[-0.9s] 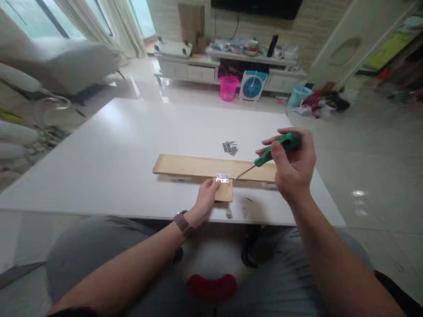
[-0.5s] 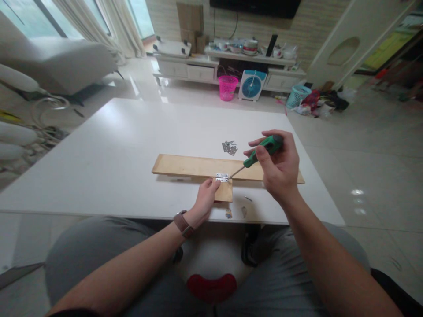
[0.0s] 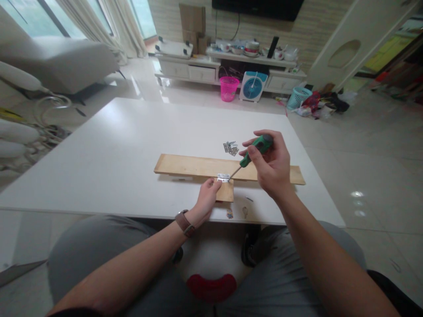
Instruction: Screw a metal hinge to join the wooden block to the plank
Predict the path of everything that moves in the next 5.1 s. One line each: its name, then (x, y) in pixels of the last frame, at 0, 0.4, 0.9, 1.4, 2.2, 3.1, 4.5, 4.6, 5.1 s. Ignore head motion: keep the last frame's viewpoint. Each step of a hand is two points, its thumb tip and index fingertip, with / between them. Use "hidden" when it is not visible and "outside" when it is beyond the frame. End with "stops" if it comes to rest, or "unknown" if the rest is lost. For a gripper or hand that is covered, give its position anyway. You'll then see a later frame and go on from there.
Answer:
green-handled screwdriver: (249, 158) (243, 154) (242, 155) stops
right hand: (248, 148)/(254, 137) (235, 150)/(248, 131) (234, 151)/(246, 135) (241, 150)/(243, 130) (240, 149)/(240, 128) (243, 149)/(242, 128) (240, 149)/(244, 132) (245, 148)/(242, 130) (245, 148)/(242, 130)

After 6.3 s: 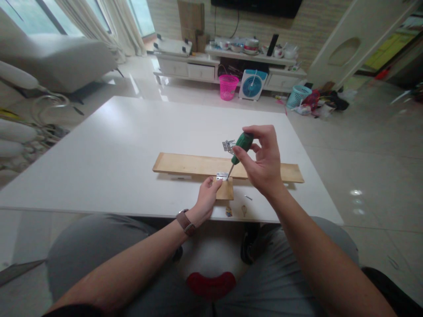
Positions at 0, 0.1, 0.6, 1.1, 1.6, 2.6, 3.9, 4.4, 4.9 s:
right hand: (235, 150)/(241, 131) (239, 148)/(240, 128) (244, 146)/(241, 127) (239, 148)/(242, 129) stops

